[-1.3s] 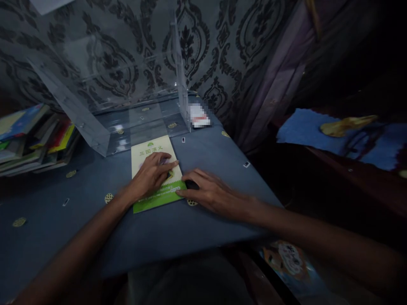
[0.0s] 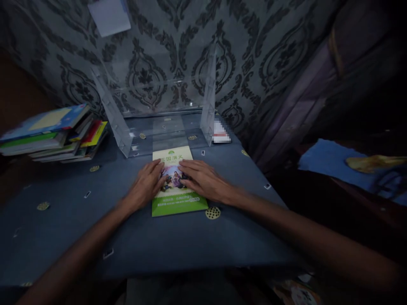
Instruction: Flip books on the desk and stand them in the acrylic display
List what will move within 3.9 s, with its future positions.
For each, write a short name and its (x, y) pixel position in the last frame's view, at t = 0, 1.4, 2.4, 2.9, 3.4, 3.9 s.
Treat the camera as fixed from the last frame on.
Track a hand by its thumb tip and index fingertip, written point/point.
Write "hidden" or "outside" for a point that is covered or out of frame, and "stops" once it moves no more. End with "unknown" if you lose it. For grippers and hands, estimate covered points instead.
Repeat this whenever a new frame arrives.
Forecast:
left hand: (166, 176)/(166, 165) (165, 168)/(162, 156) (160, 167)/(157, 158) (159, 169)/(158, 158) (161, 170)/(158, 158) (177, 166)/(176, 158)
right hand: (181, 181)/(176, 170) (177, 168)/(183, 151) (183, 186)/(187, 165) (178, 173)/(185, 156) (182, 171)/(183, 157) (200, 152)/(192, 145)

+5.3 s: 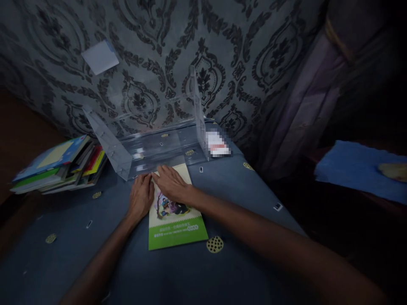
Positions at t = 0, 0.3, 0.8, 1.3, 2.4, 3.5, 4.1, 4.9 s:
left hand: (151, 182)/(154, 175) (151, 182)/(154, 175) (151, 183)/(155, 175) (154, 184)/(161, 176) (174, 178)/(185, 170) (186, 191)/(195, 185) (186, 225)/(204, 223) (170, 228)/(193, 241)
right hand: (158, 179)/(154, 179) (158, 178)/(156, 179) (173, 175)/(170, 176) (183, 172)/(183, 172) (187, 180)/(183, 179) (206, 240)/(194, 234) (206, 241)/(198, 237) (201, 256)/(190, 232)

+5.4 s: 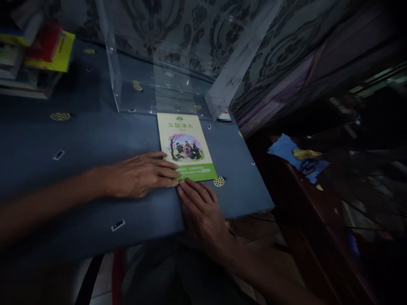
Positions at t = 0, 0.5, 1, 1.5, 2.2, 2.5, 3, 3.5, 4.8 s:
cream and green book: (184, 145) (188, 144) (188, 146) (185, 152) (182, 154) (186, 149) (190, 147) (189, 150) (208, 116)
left hand: (153, 182)/(181, 192) (148, 182)/(171, 183) (144, 153)/(161, 151) (168, 131)/(170, 123) (193, 132)/(194, 125) (197, 141)/(200, 133) (206, 173)/(207, 148) (179, 138)/(171, 119) (184, 72)/(172, 95)
right hand: (185, 205)/(172, 188) (179, 189)/(164, 187) (169, 145)/(157, 144) (177, 125)/(167, 121) (199, 133)/(191, 124) (205, 152)/(197, 139) (206, 184)/(200, 151) (208, 168)/(202, 144) (236, 118)/(221, 106)

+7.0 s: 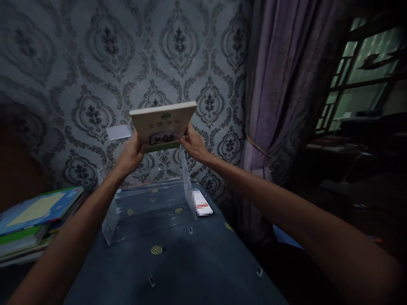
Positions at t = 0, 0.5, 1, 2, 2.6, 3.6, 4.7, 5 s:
cream and green book: (163, 130) (164, 138) (164, 144) stops
blue fairy-tale book: (37, 210) (37, 210) (37, 210) (37, 210) (30, 212) (35, 250) (164, 299) (164, 300)

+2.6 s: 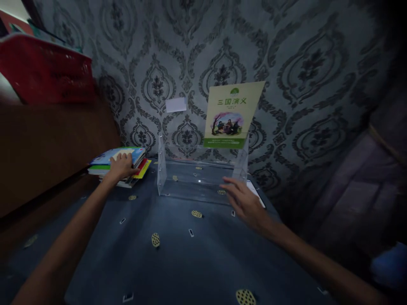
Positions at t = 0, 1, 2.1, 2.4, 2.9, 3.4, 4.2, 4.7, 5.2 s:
blue fairy-tale book: (118, 157) (121, 181) (202, 252) (205, 251) (206, 250) (207, 246) stops
left hand: (139, 166)/(133, 157) (123, 204)/(132, 189) (183, 230)/(185, 217) (179, 227)/(183, 217) (181, 227)/(183, 216) (184, 230)/(188, 220) (178, 229)/(178, 217) (206, 294)/(204, 253) (197, 277)/(202, 267)
right hand: (229, 193)/(219, 188) (147, 182)/(145, 188) (239, 245)/(235, 238) (185, 263)/(180, 236) (222, 260)/(220, 233) (215, 241)/(210, 224) (216, 250)/(218, 225) (232, 302)/(227, 256) (237, 276)/(227, 256)

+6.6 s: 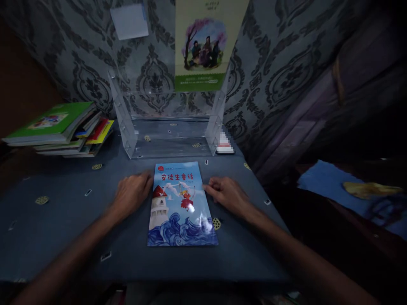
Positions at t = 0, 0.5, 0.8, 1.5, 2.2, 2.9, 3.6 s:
left hand: (152, 178)/(150, 183) (159, 175)/(160, 162) (160, 175)/(165, 167) (200, 241)/(216, 235) (154, 169)/(163, 163) (156, 172)/(165, 167) (165, 177)/(169, 173)
right hand: (198, 185)/(206, 194) (171, 181)/(166, 169) (193, 174)/(185, 165) (187, 178)/(185, 162) (162, 187)/(158, 179) (147, 246)/(139, 226) (193, 198)/(183, 190)

